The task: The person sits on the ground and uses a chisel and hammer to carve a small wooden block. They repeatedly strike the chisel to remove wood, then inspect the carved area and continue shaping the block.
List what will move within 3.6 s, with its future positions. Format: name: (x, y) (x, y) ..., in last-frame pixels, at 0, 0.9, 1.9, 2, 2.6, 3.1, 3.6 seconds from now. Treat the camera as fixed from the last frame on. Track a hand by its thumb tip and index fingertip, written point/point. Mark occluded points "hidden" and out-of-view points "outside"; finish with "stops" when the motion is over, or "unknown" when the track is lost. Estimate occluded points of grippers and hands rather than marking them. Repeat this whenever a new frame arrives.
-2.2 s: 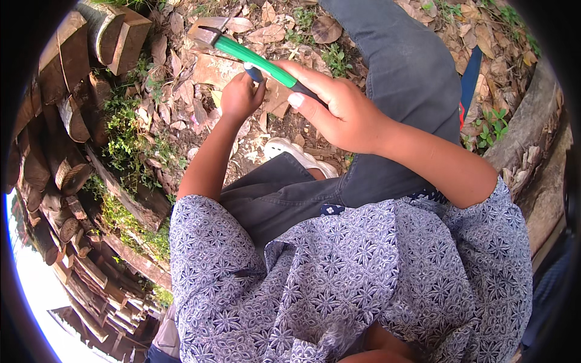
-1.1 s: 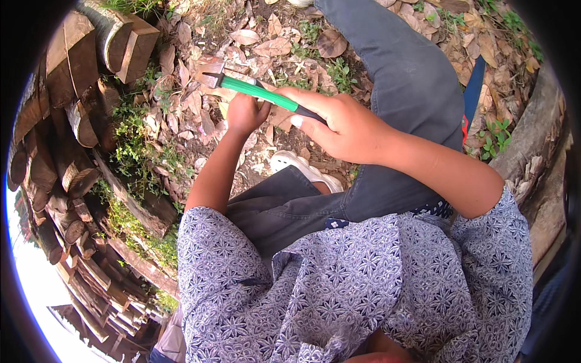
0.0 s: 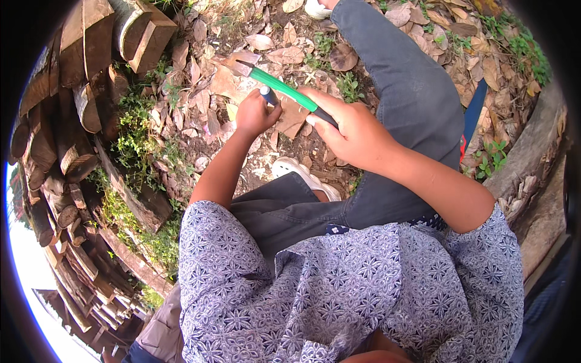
green-handled claw hammer: (283, 88) (284, 101) (282, 104) (270, 101) (284, 97) (278, 96) (309, 72)
right hand: (317, 123)/(304, 96) (308, 128)/(307, 122) (304, 122)/(308, 115) (302, 124)/(305, 116) (308, 120)/(312, 116) (303, 121)/(309, 117) (324, 101)/(329, 105)

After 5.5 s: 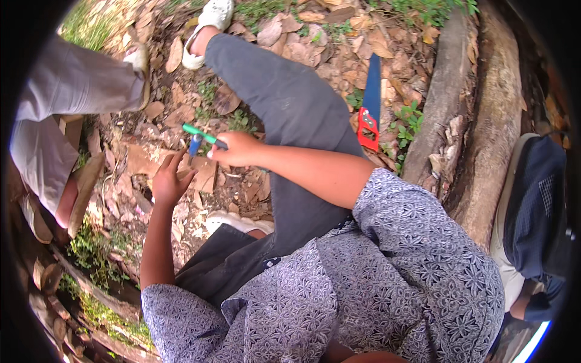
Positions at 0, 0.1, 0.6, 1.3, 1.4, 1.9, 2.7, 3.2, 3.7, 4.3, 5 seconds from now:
green-handled claw hammer: (205, 137) (206, 139) (185, 131) (189, 108) (183, 114) (167, 121) (154, 127) (157, 130) (160, 131) (182, 141) (172, 138)
blue-handled chisel: (194, 148) (197, 149) (199, 152) (200, 149) (195, 151) (186, 153) (180, 152) (178, 151) (177, 155) (176, 150) (180, 151)
left hand: (195, 169)/(186, 148) (200, 166)/(196, 149) (201, 164)/(197, 154) (190, 154)/(191, 148) (188, 157)/(191, 148) (192, 162)/(188, 152) (189, 157)/(184, 155) (190, 159)/(186, 159) stops
right hand: (212, 155)/(220, 153) (214, 161)/(222, 156) (204, 160)/(205, 146) (195, 142)/(204, 127) (192, 145)/(200, 130) (179, 148)/(183, 135) (169, 151)/(175, 138) (170, 153)/(177, 140) (174, 151)/(182, 141) (204, 147)/(203, 143) (199, 152)/(192, 141)

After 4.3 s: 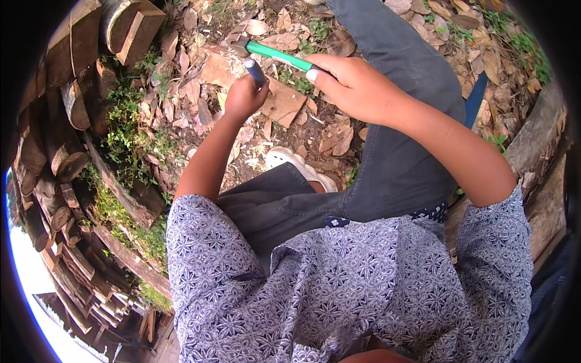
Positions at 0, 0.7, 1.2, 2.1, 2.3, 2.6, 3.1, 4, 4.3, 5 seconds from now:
green-handled claw hammer: (286, 58) (276, 52) (299, 74) (328, 79) (324, 88) (315, 80) (321, 85) (324, 87) (322, 91) (323, 93)
blue-handled chisel: (256, 73) (261, 75) (270, 79) (244, 74) (245, 74) (280, 95) (315, 113) (318, 110) (320, 115) (319, 115)
left hand: (268, 84)/(262, 84) (270, 86)/(263, 86) (271, 88)/(265, 86) (262, 81)/(252, 86) (263, 81)/(254, 85) (286, 99)/(278, 99) (296, 117)/(287, 92) (268, 107)/(265, 104) (275, 97)/(274, 95) (284, 108)/(283, 109)
right hand: (312, 74)/(307, 70) (304, 76)/(296, 63) (316, 87)/(310, 78) (326, 96)/(331, 96) (324, 103)/(332, 105) (311, 87)/(319, 106) (312, 107)/(323, 103) (318, 110)/(328, 102) (321, 118)/(331, 106) (319, 120)/(330, 109)

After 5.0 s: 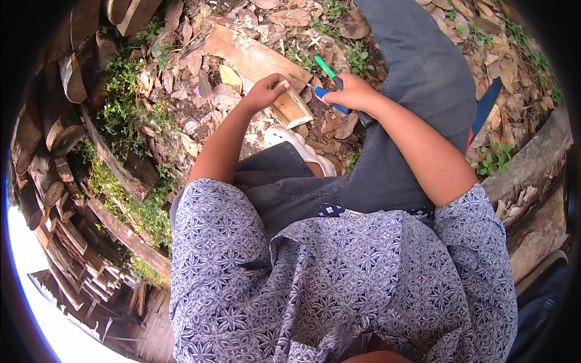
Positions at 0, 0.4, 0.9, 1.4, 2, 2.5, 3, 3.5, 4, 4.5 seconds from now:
green-handled claw hammer: (330, 73) (331, 76) (337, 69) (335, 72) (344, 89) (310, 145) (311, 123) (271, 109) (259, 50) (284, 43)
blue-handled chisel: (324, 95) (324, 96) (324, 92) (322, 98) (324, 90) (342, 84) (340, 77) (325, 61) (342, 44) (345, 42)
small carved wooden block: (290, 105) (278, 100) (275, 85) (272, 81) (242, 62) (223, 39) (154, 14) (96, 66) (153, 47) (156, 104)
left hand: (288, 85)/(287, 85) (269, 61)/(272, 69) (264, 51)/(267, 54) (291, 87)/(249, 65) (255, 86)/(227, 48) (238, 77)/(201, 29) (182, 27)/(113, 33) (113, 54)/(86, 106) (118, 48)/(143, 34) (141, 110)/(151, 102)
right hand: (324, 100)/(337, 91) (324, 100)/(335, 89) (323, 91)/(336, 89) (323, 104)/(337, 92) (317, 87)/(327, 90) (337, 91)/(344, 86) (339, 89)/(353, 87) (338, 74)/(349, 67) (332, 57)/(338, 54) (350, 50)/(353, 47)

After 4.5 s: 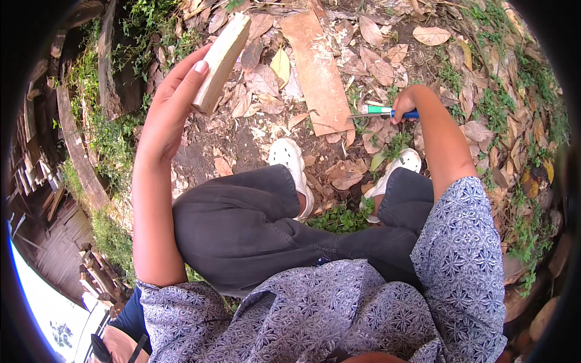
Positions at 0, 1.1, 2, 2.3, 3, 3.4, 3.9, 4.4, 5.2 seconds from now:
green-handled claw hammer: (377, 110) (415, 165) stops
blue-handled chisel: (395, 114) (380, 123) (383, 123) (363, 107) (354, 124) (353, 120) (348, 117) (346, 115) (384, 147)
small carved wooden block: (221, 62) (196, 108) (280, 96) (305, 117) (320, 113) (328, 105) hidden hidden (325, 92)
left hand: (203, 59)/(211, 49) (188, 117)/(196, 82) (273, 116)/(261, 88) (312, 132)/(295, 114) (318, 126)/(311, 117) (324, 110)/(316, 99) (321, 100)/(319, 90) (323, 100)/(320, 88) (340, 122)/(327, 73)
right hand: (394, 125)/(397, 122) (368, 124)/(374, 124) (364, 105)/(374, 118) (360, 101)/(360, 106) (363, 133)/(359, 134) (362, 132)/(358, 127) (361, 128)/(360, 120) (358, 125)/(360, 118) (384, 157)/(380, 137)

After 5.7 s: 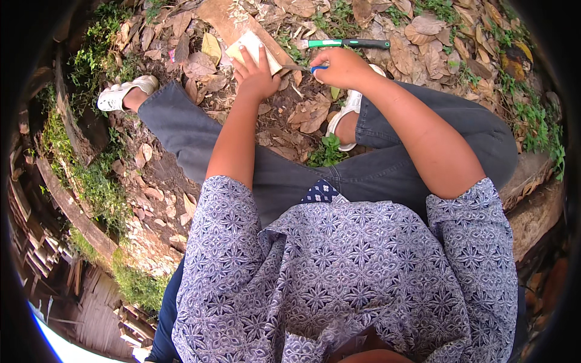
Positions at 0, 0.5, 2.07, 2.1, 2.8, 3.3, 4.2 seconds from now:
blue-handled chisel: (315, 69) (315, 68) (312, 58) (312, 57) (309, 59) (311, 60) (301, 65)
small carved wooden block: (253, 54) (255, 53) (249, 48) (251, 52) (273, 83) stops
left hand: (278, 75)/(261, 46) (279, 76)/(262, 47) (243, 58)/(239, 48) (245, 65)/(241, 55) (271, 102)/(275, 80) (277, 104)/(277, 80) (281, 107)/(279, 82)
right hand: (318, 73)/(314, 64) (316, 73)/(314, 66) (316, 60)/(311, 54) (317, 59)/(311, 53) (317, 60)/(311, 57) (321, 59)/(310, 55) (312, 71)/(312, 63)

